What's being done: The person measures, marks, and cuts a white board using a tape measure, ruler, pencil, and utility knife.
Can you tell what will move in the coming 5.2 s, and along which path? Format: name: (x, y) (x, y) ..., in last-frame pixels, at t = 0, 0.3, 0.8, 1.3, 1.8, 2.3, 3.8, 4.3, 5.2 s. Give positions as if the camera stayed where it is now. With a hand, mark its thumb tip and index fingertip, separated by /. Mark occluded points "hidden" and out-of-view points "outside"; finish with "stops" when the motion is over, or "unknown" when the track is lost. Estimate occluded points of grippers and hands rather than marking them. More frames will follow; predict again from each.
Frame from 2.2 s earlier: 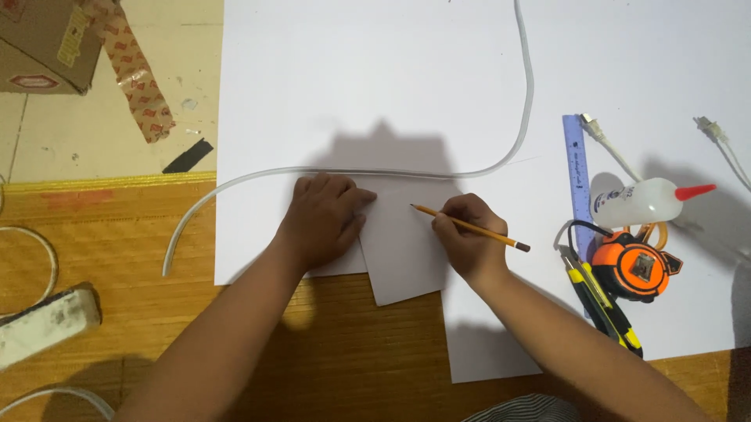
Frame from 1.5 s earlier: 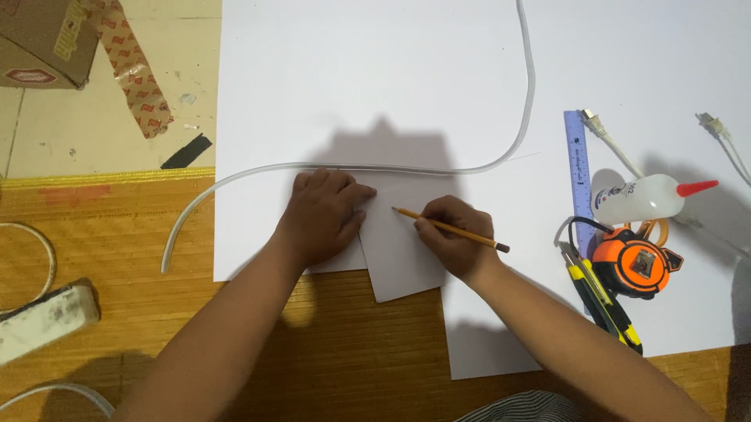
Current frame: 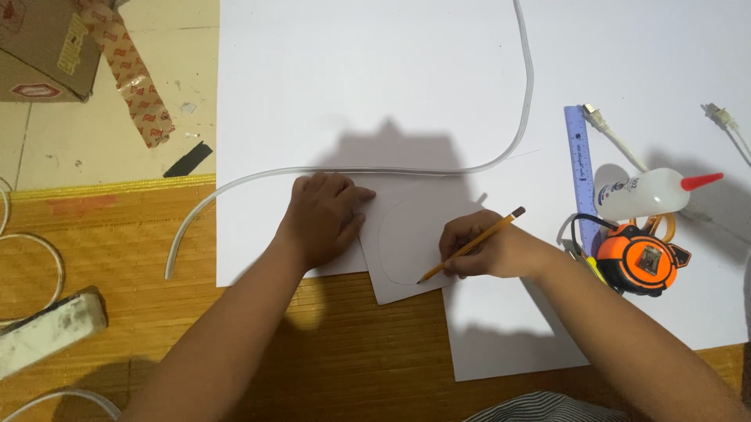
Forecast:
orange pencil: (472, 245) (481, 240) (503, 219) (519, 195) (510, 184) (487, 178) (371, 394) stops
left hand: (359, 215)/(364, 196) (359, 215)/(364, 197) (358, 215)/(364, 196) (358, 216)/(365, 196) (358, 217)/(365, 198) (358, 218)/(364, 199) (342, 360)/(335, 314) (348, 344)/(343, 310) (227, 278)/(219, 255)
right hand: (447, 269)/(445, 266) (459, 264)/(454, 260) (478, 245)/(478, 240) (495, 217)/(491, 209) (479, 197)/(481, 195) (453, 193)/(451, 186) (531, 387)/(535, 356) (531, 364)/(533, 333) (524, 387)/(514, 334)

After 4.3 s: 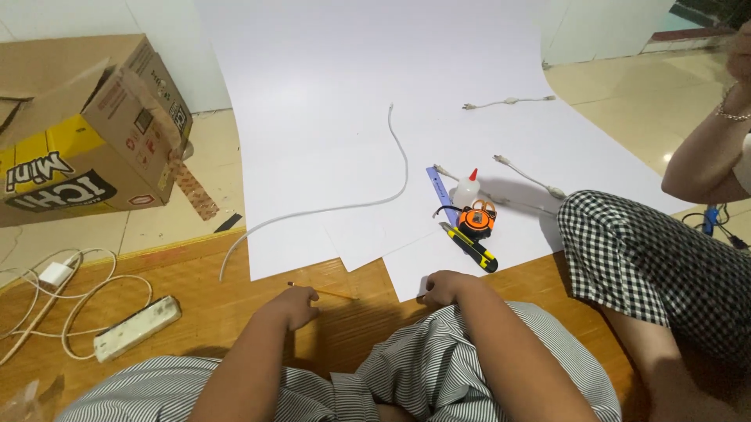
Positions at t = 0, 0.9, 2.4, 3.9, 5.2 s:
orange pencil: (325, 292) (325, 292) (409, 208) (395, 221) (397, 223)
left hand: (317, 312)/(314, 301) (244, 274)/(238, 268) (336, 267)/(332, 240) (328, 257)/(324, 242) (329, 259)/(323, 244)
right hand: (427, 303)/(430, 294) (406, 284)/(402, 270) (398, 226)/(395, 223) (386, 245)/(386, 241) (387, 248)/(386, 243)

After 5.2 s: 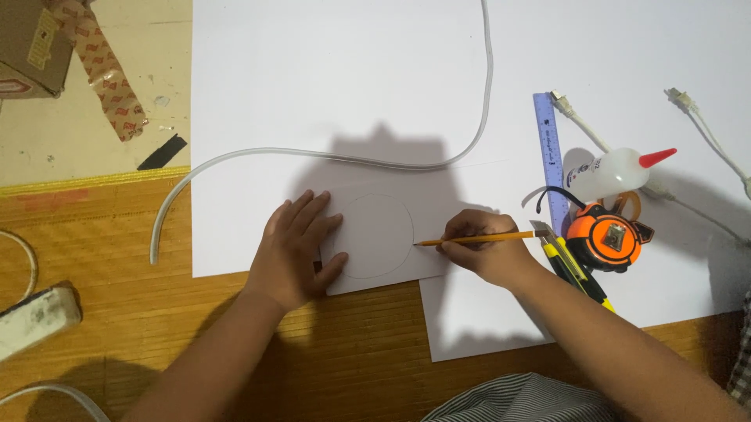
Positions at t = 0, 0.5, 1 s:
right hand: (445, 248)/(445, 238) (449, 259)/(445, 250) (454, 261)/(448, 253)

